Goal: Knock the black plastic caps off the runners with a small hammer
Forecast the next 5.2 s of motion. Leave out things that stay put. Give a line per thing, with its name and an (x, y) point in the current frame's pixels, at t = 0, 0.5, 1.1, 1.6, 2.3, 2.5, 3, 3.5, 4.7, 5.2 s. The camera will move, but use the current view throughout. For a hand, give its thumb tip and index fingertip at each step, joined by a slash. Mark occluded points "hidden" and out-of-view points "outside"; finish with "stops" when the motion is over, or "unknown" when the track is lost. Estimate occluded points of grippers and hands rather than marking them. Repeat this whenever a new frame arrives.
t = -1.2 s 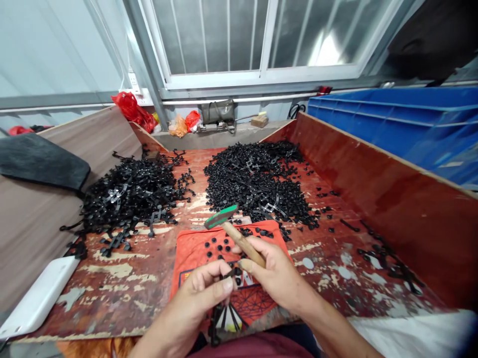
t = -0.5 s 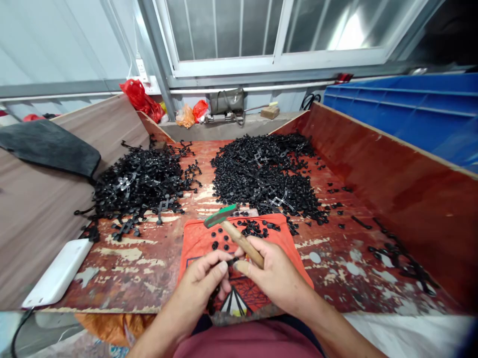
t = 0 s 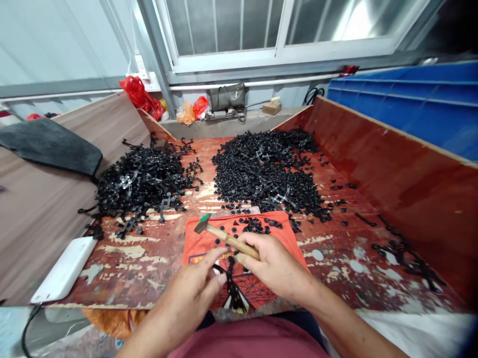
small hammer with green head and wooden handle: (234, 242) (220, 238) (217, 236) (273, 248) (266, 260) (253, 260) (246, 262) (239, 263) (237, 263) (237, 267)
black plastic runner with caps: (231, 278) (227, 281) (228, 274) (195, 264) (200, 266) (203, 261) (203, 260) (202, 259) (200, 255) (193, 267)
left hand: (223, 272)/(228, 252) (219, 271)/(223, 250) (226, 261)/(228, 249) (203, 248)/(197, 268) (208, 252)/(199, 269) (208, 251)/(199, 269) (207, 253)/(198, 270) (205, 254)/(204, 266) (203, 258)/(205, 246) (201, 259)/(195, 266)
right hand: (240, 256)/(245, 260) (233, 257)/(233, 261) (229, 250)/(227, 253) (272, 259)/(261, 250) (268, 271)/(255, 257) (259, 269)/(244, 248) (251, 266)/(236, 249) (250, 266)/(234, 250) (245, 271)/(226, 250) (246, 273)/(228, 252)

